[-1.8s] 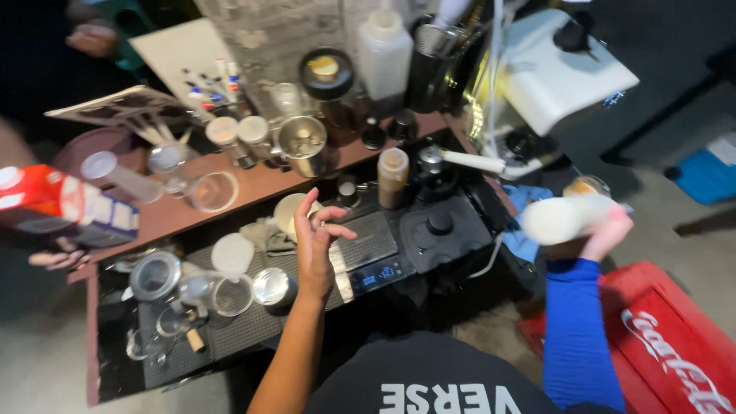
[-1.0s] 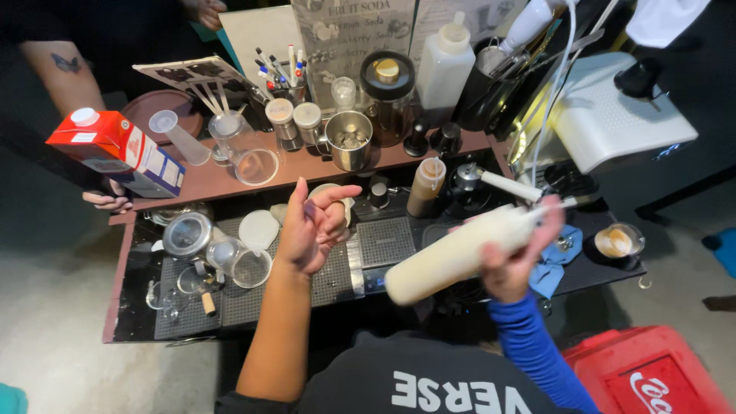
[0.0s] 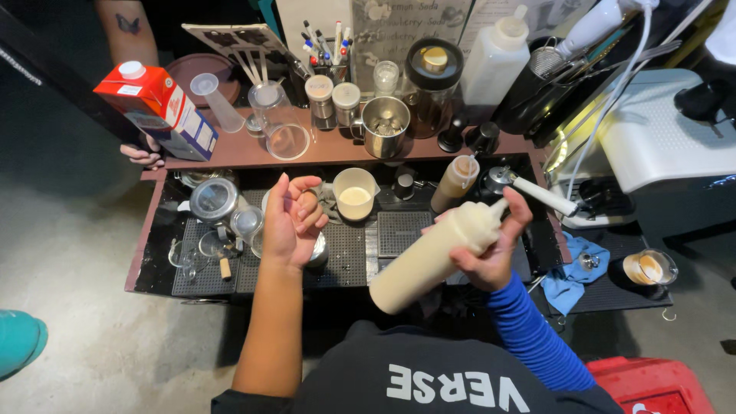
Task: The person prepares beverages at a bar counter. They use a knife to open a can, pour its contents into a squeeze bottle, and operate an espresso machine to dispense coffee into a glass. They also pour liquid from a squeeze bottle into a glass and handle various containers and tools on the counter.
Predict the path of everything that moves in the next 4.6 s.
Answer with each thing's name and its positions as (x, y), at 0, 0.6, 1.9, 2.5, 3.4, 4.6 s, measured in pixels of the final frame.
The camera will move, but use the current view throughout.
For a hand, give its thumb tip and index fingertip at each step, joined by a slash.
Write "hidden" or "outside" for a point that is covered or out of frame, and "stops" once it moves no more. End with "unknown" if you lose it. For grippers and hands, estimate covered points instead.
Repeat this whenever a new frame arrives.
squeeze bottle of cream-colored milk: (437, 258) (490, 218) (306, 230) (309, 227) (321, 230) (324, 232)
tin can with blue and yellow label: (316, 251) (316, 251) (196, 272) (187, 266) stops
left hand: (281, 177)/(313, 184) (311, 259)/(272, 224) (214, 267)/(157, 272) (210, 268)/(144, 278) (332, 247)/(308, 219) (265, 239)/(275, 248)
right hand: (475, 246)/(518, 191) (530, 188)/(577, 168) (314, 240)/(309, 202) (317, 248)/(320, 197) (447, 233)/(451, 222) (264, 128)/(268, 92)

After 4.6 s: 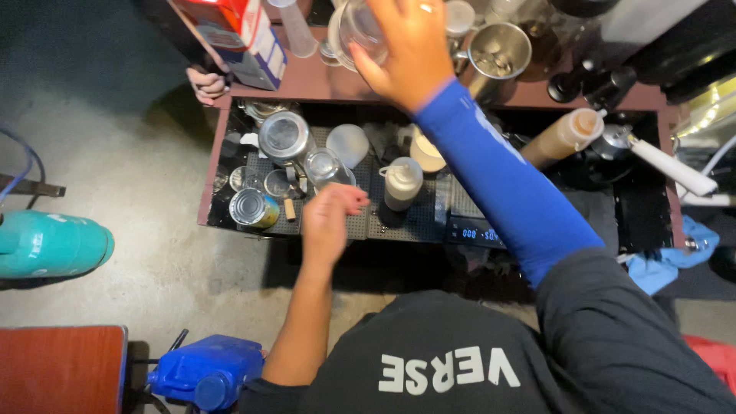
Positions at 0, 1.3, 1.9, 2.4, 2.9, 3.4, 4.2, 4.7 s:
squeeze bottle of cream-colored milk: (401, 184) (401, 184) (401, 184) (394, 172) (401, 176) (426, 168) (436, 115) (497, 103)
tall clear plastic cup: (361, 32) (506, 171) stops
left hand: (343, 188)/(352, 199) (325, 202)/(304, 193) (339, 172)/(309, 124) (403, 198)/(375, 175) (377, 162)/(410, 159) (390, 150)/(424, 145) (469, 119)/(441, 108) (544, 133)/(485, 87)
right hand: (355, 51)/outside (508, 255)/(506, 242) (453, 250)/(461, 259) (406, 158)/(410, 151) (394, 168)/(401, 154) (431, 161)/(449, 156) (547, 166)/(551, 161) (554, 165)/(554, 158)

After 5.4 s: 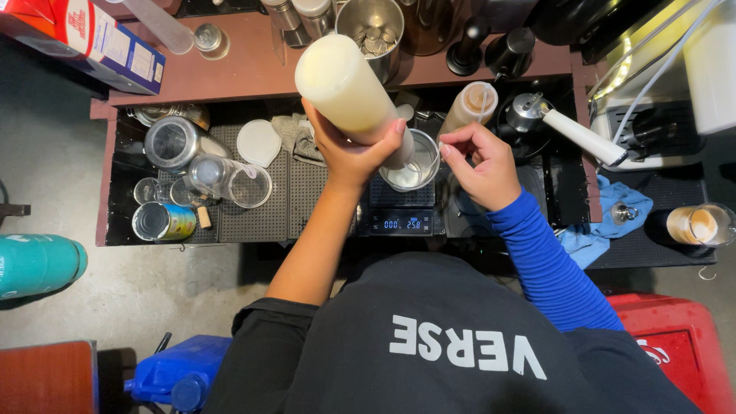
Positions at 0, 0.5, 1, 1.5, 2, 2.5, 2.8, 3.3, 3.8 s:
squeeze bottle of cream-colored milk: (353, 98) (351, 99) (345, 98) (322, 119) (323, 134) (232, 182) (171, 206) (284, 179) (288, 171)
tall clear plastic cup: (409, 161) (409, 161) (409, 161) (409, 161) (409, 161) (395, 162) (360, 169) stops
squeeze bottle of brown sauce: (470, 109) (470, 109) (470, 109) (470, 109) (470, 109) (470, 109) (470, 109) (470, 106) (486, 87)
left hand: (401, 127)/(329, 78) (398, 125)/(330, 88) (392, 120)/(321, 84) (314, 106)/(313, 101) (288, 114)/(319, 104) (182, 168)/(220, 153) (119, 189)/(162, 176) (257, 163)/(292, 164) (279, 195)/(326, 199)
right hand: (443, 151)/(444, 143) (443, 154)/(444, 145) (445, 148)/(453, 132) (430, 137)/(432, 128) (404, 155)/(405, 141) (370, 196)/(390, 103) (333, 200)/(337, 109) (465, 95)/(505, 63) (479, 105)/(510, 73)

